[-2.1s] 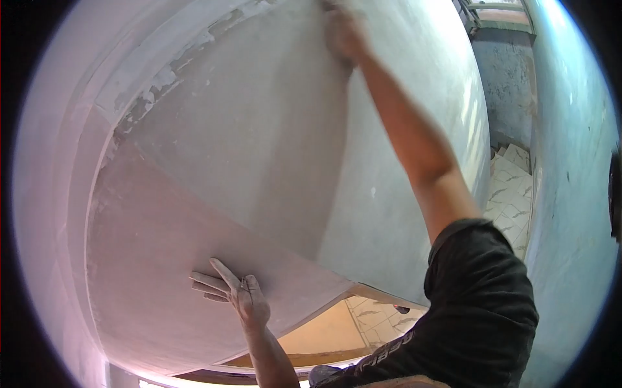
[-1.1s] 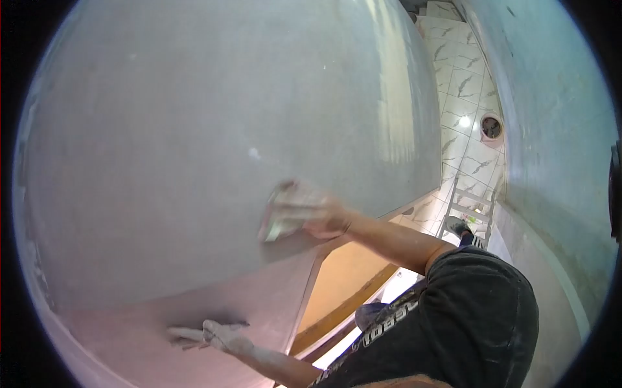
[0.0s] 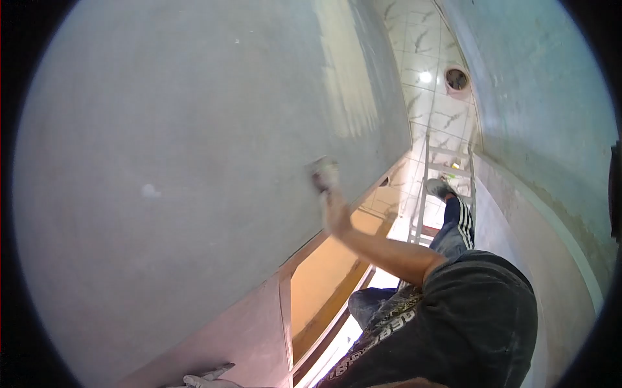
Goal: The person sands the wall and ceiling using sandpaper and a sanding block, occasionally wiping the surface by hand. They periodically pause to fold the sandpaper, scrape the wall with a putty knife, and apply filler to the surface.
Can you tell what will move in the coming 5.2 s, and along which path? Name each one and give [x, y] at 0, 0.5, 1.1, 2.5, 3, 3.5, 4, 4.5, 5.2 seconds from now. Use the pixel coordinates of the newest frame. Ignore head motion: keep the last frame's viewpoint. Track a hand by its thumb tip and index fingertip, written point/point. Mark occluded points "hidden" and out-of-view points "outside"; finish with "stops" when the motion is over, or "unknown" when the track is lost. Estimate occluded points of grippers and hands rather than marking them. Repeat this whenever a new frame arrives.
folded reddish-brown sandpaper: [323, 175] [141, 263] outside hidden hidden hidden hidden hidden hidden
right hand: [316, 198]/[308, 183] [162, 201]/[133, 209] [237, 5]/[231, 0] unknown

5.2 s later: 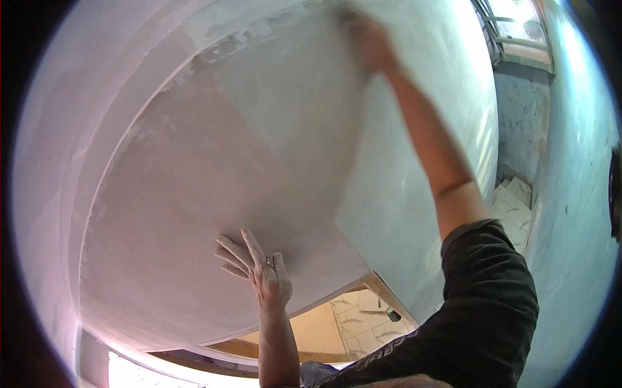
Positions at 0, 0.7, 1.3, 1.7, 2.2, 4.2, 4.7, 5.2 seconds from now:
folded reddish-brown sandpaper: [348, 21] [166, 144] [273, 55] [331, 194] [212, 175] hidden hidden hidden
left hand: [274, 256]/[246, 230] [275, 265]/[245, 241] [277, 265]/[246, 244] [275, 265]/[244, 245] [272, 268]/[230, 254] unknown
right hand: [355, 27]/[347, 20] [184, 147]/[173, 138] [262, 73]/[251, 50] [335, 207]/[331, 192] [239, 187]/[230, 177] unknown

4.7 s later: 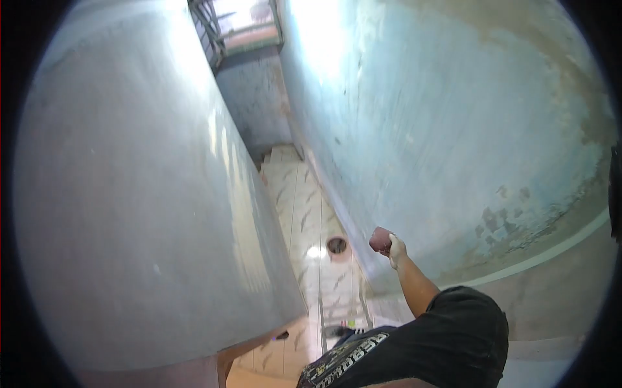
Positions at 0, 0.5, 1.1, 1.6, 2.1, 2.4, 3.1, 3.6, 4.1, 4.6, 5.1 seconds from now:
folded reddish-brown sandpaper: hidden hidden [388, 304] [363, 283] [261, 375] outside hidden outside hidden outside outside

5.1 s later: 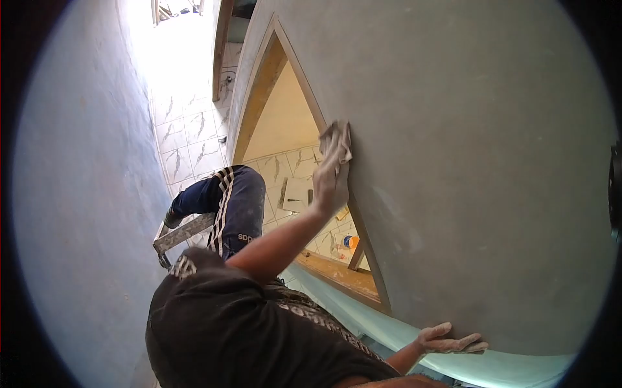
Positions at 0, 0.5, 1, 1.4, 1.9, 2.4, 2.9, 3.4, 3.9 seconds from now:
folded reddish-brown sandpaper: [335, 141] [328, 124] [332, 143] [354, 194] [354, 283] [382, 305] [389, 256] [389, 284] [414, 301]
putty knife: hidden hidden hidden hidden hidden [309, 296] [284, 272] [267, 255] [265, 249]
left hand: [345, 152]/[347, 130] [330, 124]/[331, 106] [341, 149]/[342, 129] [359, 199]/[367, 185] [348, 282]/[359, 278] [337, 277]/[347, 280] [302, 241]/[315, 247] [280, 226]/[292, 231] [276, 217]/[285, 220]
right hand: [452, 327]/[481, 333] [449, 328]/[479, 332] [449, 327]/[477, 332] [450, 328]/[478, 333] [451, 325]/[479, 334] [369, 315]/[381, 303] [384, 267]/[388, 246] [389, 297]/[393, 278] [414, 313]/[420, 298]

